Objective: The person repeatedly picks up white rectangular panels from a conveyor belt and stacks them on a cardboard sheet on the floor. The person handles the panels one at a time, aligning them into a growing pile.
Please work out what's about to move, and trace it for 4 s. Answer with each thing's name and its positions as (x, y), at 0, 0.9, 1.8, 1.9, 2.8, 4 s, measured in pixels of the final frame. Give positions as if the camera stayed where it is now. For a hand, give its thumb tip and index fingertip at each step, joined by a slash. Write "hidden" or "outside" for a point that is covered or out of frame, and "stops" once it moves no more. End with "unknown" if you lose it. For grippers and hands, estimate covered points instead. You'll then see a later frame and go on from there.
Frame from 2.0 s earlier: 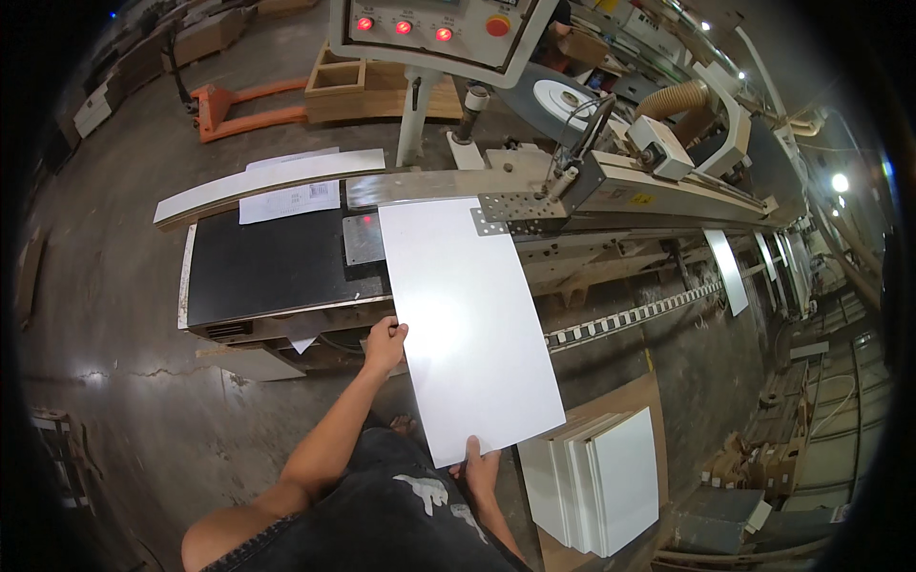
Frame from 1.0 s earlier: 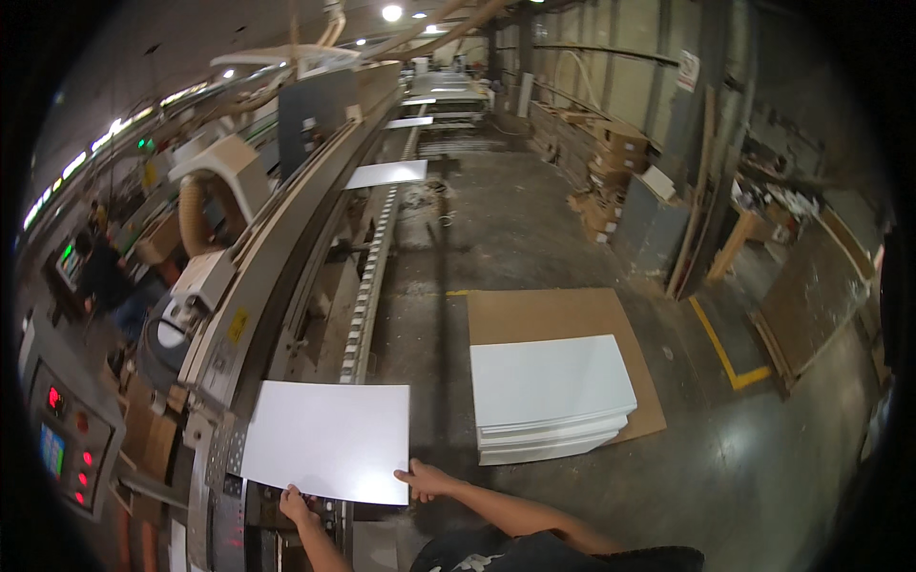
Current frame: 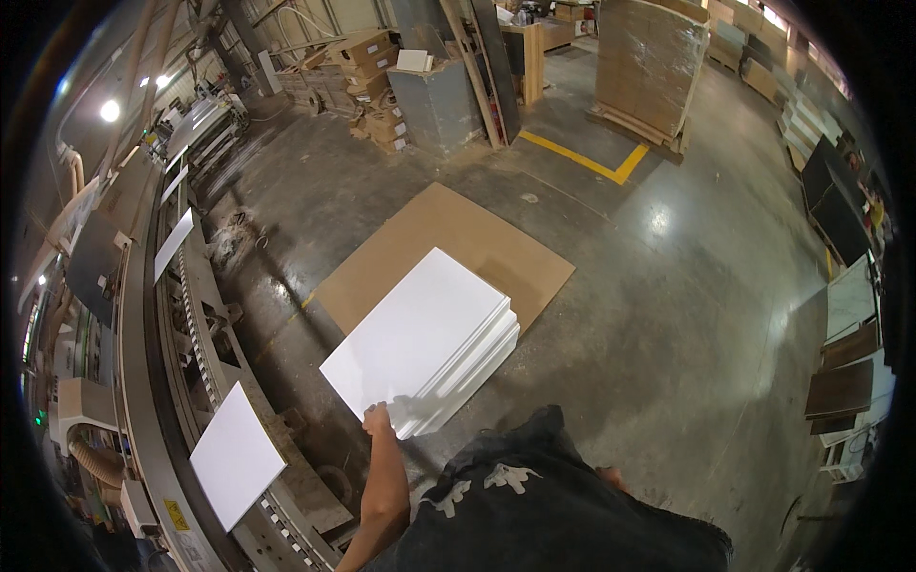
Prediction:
white rectangular panel: (415, 336) (419, 356) (359, 538) (356, 552) outside (273, 521)
left hand: (383, 401)/(373, 404) (418, 452)/(414, 458) outside outside outside (276, 561)/(261, 566)
right hand: (595, 473)/(599, 475) (580, 397)/(580, 400) (434, 436)/(444, 436) (427, 450)/(434, 452) outside/(426, 571) (354, 500)/(366, 493)

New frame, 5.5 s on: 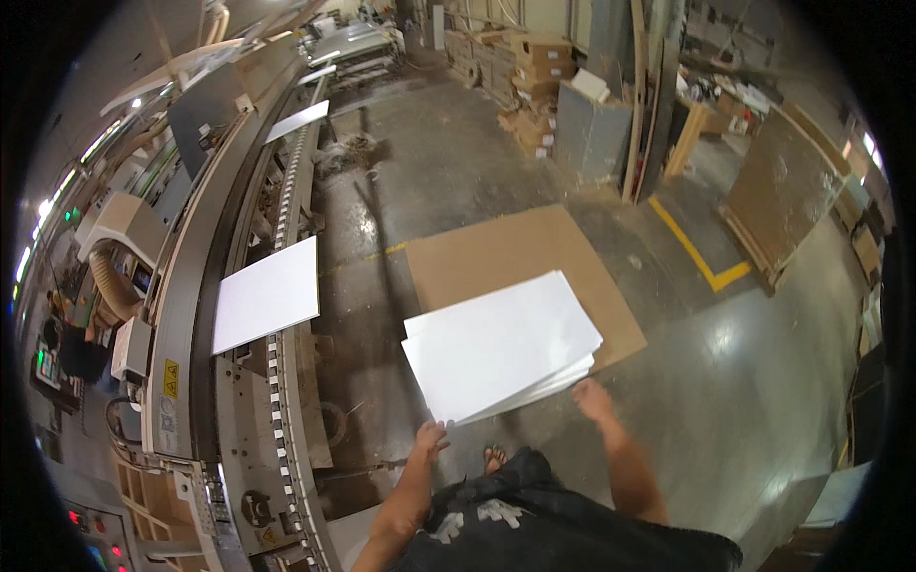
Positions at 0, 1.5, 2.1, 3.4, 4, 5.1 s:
white rectangular panel: (501, 347) (337, 548) (305, 548) (259, 280) stops
white rectangular panel: hidden (496, 336) (496, 336) (496, 336) (518, 340) (399, 480)
left hand: (444, 424)/(436, 419) outside outside (279, 451)/(266, 444) (464, 406)/(453, 404) (354, 544)/(348, 536)
right hand: (575, 390)/(578, 392) (449, 503)/(454, 493) outside/(410, 567) (410, 457)/(423, 452) (614, 488)/(618, 494) (523, 421)/(516, 429)

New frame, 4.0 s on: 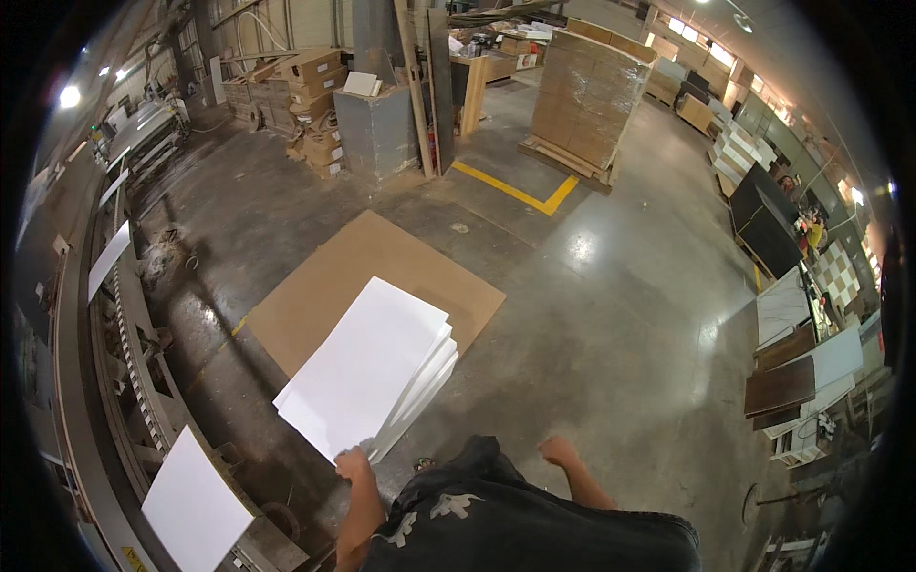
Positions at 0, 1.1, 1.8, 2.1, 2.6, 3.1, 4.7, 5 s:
white rectangular panel: (364, 366) (344, 542) outside outside outside outside (131, 412) (131, 412)
left hand: (357, 450)/(347, 453) outside outside outside outside outside (378, 464)/(371, 465) (372, 487)/(373, 486)
right hand: (541, 444)/(549, 445) (417, 434)/(417, 443) outside/(422, 569) outside outside outside (536, 459)/(538, 466) (514, 410)/(515, 402)

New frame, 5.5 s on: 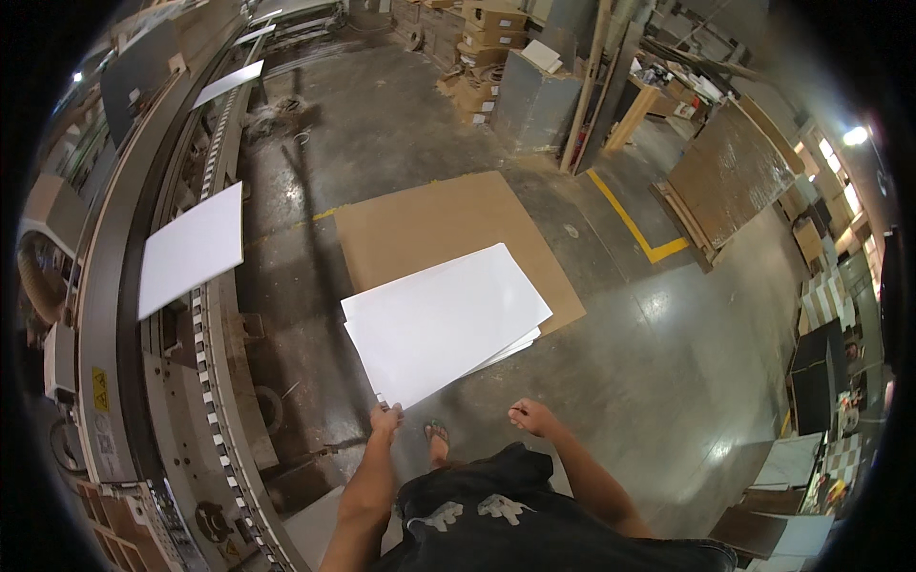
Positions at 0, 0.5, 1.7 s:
white rectangular panel: (447, 323) (369, 424) outside
left hand: (399, 406)/(391, 406) (324, 504)/(313, 499) outside
right hand: (511, 410)/(513, 410) (492, 369)/(492, 375) outside

